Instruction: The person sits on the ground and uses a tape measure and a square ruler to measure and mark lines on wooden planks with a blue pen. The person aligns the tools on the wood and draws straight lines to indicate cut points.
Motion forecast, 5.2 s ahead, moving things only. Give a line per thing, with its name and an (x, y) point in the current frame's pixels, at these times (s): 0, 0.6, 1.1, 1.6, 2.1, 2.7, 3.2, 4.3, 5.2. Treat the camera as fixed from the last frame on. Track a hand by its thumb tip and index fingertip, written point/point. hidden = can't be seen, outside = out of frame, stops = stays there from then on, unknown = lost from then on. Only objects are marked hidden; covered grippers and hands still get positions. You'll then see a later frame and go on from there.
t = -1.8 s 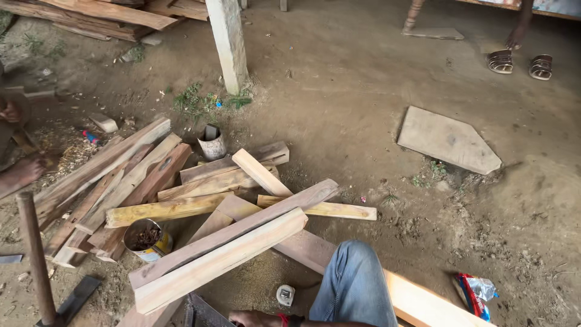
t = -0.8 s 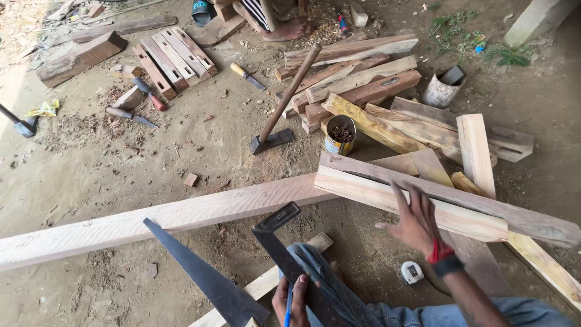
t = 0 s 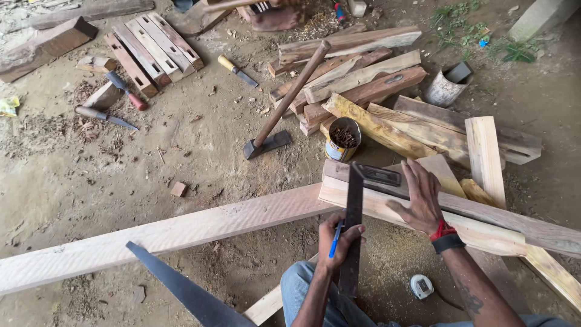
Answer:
dark metal try square: (353, 218) (364, 199) (361, 204) (361, 204) (360, 204) (359, 204) (351, 201) (342, 199) (342, 196)
blue pen: (336, 239) (347, 251) (324, 219) (355, 179) (351, 192) (348, 199) (299, 238) (306, 210) (324, 202)
left hand: (363, 227)/(356, 222) (351, 241)/(346, 222) (340, 194)/(344, 188) (363, 172)/(365, 164) (360, 187)/(362, 180) (359, 193)/(361, 185) (315, 223)/(315, 214) (318, 196)/(313, 188) (333, 197)/(334, 196)
right hand: (388, 198)/(404, 162) (380, 169)/(382, 150) (378, 168)/(382, 153) (379, 167)/(381, 153) (379, 167)/(381, 153) (379, 168)/(381, 152) (368, 168)/(371, 152) (361, 165)/(364, 147) (362, 164)/(364, 150)

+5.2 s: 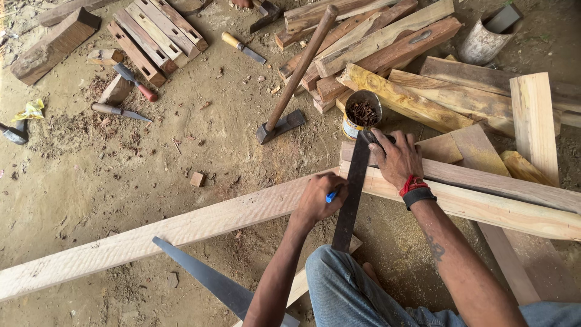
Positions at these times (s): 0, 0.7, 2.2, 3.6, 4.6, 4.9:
dark metal try square: (353, 186) (348, 190) (349, 189) (348, 141) (456, 304) (463, 236)
blue pen: (333, 194) (296, 220) (309, 202) (228, 248) (483, 267) (511, 258)
left hand: (342, 189)/(344, 187) (305, 206)/(305, 195) (319, 188)/(318, 178) (265, 238)/(270, 228) (430, 269)/(420, 236) (446, 184)/(453, 161)
right hand: (372, 150)/(374, 134) (370, 151)/(372, 132) (367, 151)/(369, 132) (407, 122)/(421, 115) (466, 292)/(465, 271) (486, 272)/(471, 254)

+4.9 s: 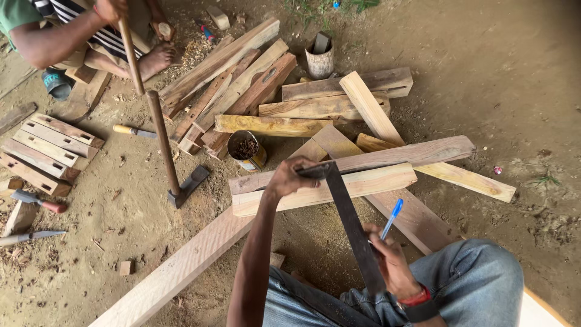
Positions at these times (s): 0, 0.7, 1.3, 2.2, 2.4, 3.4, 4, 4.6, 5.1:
dark metal try square: (350, 220) (345, 200) (346, 201) (345, 199) (346, 199) (345, 200) (356, 199) stops
blue pen: (391, 220) (378, 209) (379, 209) (355, 163) (359, 171) (412, 218) (441, 208) (438, 208) (436, 210)
left hand: (318, 186)/(317, 166) (326, 166)/(326, 151) (326, 167)/(327, 154) (326, 166)/(327, 153) (326, 165)/(327, 153) (327, 165)/(327, 152) (333, 164)/(338, 151) stops
right hand: (379, 241)/(368, 231) (353, 223)/(354, 211) (355, 224)/(356, 211) (349, 165)/(344, 157) (350, 171)/(344, 162) (393, 215)/(387, 205) (421, 202)/(421, 193) (418, 202)/(418, 192) (415, 204)/(416, 194)

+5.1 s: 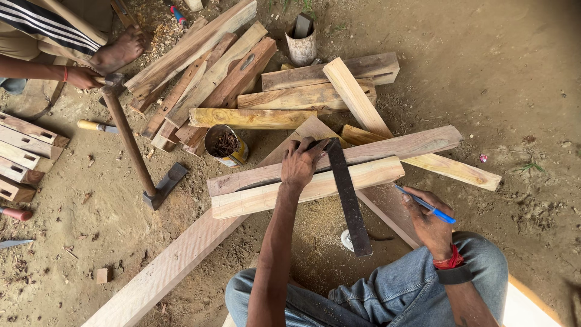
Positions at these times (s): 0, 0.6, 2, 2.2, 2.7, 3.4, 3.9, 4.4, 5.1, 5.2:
dark metal try square: (347, 191) (346, 191) (344, 191) (344, 191) (344, 191) (375, 187) stops
blue pen: (427, 205) (425, 204) (362, 172) (362, 174) (389, 204) (473, 195) (466, 193) stops
left hand: (322, 156)/(326, 141) (334, 159)/(327, 144) (332, 161)/(326, 142) (333, 162)/(326, 141) (332, 161)/(325, 142) (355, 147)/(355, 132) stops
right hand: (406, 199)/(406, 188) (403, 197)/(404, 186) (352, 173)/(348, 164) (352, 174)/(347, 165) (377, 207)/(371, 199) (463, 183)/(455, 173) (455, 183)/(448, 173) stops

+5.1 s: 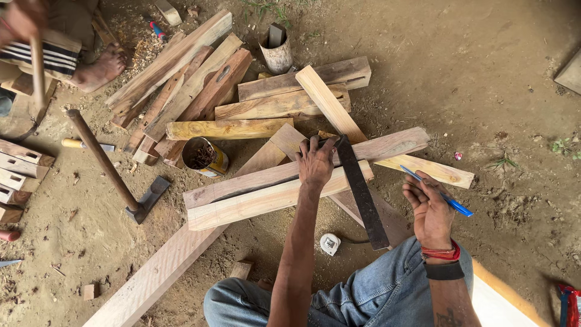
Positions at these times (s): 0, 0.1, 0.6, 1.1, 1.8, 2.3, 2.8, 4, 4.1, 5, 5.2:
dark metal try square: (359, 188) (359, 187) (358, 188) (358, 186) (358, 187) (357, 183) (295, 176) outside outside outside outside
blue pen: (438, 193) (438, 191) (436, 189) (375, 145) (374, 166) (390, 184) (428, 163) (282, 209) (283, 216) (272, 262) (174, 326)
pale cream wooden plank: (281, 196) (281, 196) (281, 196) (281, 196) (281, 196) (281, 196) (281, 196) (284, 223) (284, 225) (284, 233) (284, 233)
pinkish plank with dark streak: (308, 167) (308, 167) (308, 167) (308, 167) (308, 167) (308, 167) (308, 167) (311, 184) (309, 182) (316, 175) (316, 175)
left hand: (332, 151)/(336, 139) (331, 152)/(336, 139) (351, 158)/(338, 138) (344, 156)/(336, 138) (345, 155)/(337, 138) (341, 152)/(334, 135) (250, 181)/(240, 169) outside outside (279, 282)/(280, 262) outside/(193, 326)
right hand: (427, 182)/(420, 172) (426, 182)/(420, 172) (424, 181)/(418, 172) (364, 146)/(361, 137) (367, 168)/(359, 158) (384, 193)/(377, 184) (416, 178)/(414, 179) (300, 225)/(289, 200) (298, 233)/(290, 210) (292, 276)/(278, 256) (283, 291)/(274, 263)

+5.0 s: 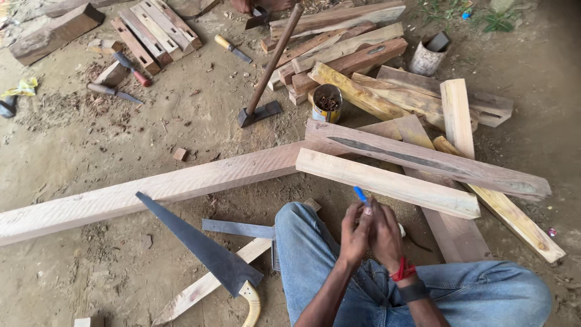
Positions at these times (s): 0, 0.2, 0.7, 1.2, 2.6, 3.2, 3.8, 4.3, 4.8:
dark metal try square: (243, 229) (243, 229) (249, 236) (227, 206) (318, 188) (318, 191) (316, 192) (312, 172) (298, 178)
blue pen: (363, 198) (267, 199) (255, 221) (216, 191) (299, 206) (286, 198) (310, 165) (301, 216) (294, 215)
left hand: (367, 213)/(367, 202) (270, 207)/(279, 208) (251, 233)/(250, 228) (222, 213)/(222, 207) (307, 220)/(308, 215) (294, 201)/(295, 207) (325, 158)/(319, 162) (316, 214)/(308, 202) (298, 219)/(296, 200)
right hand: (369, 219)/(372, 195) (354, 227)/(361, 200) (375, 224)/(377, 206) (371, 219)/(373, 204) (340, 163)/(344, 150) (339, 164)/(344, 150) (338, 162)/(344, 150) (333, 161)/(336, 146) (322, 159)/(327, 145)

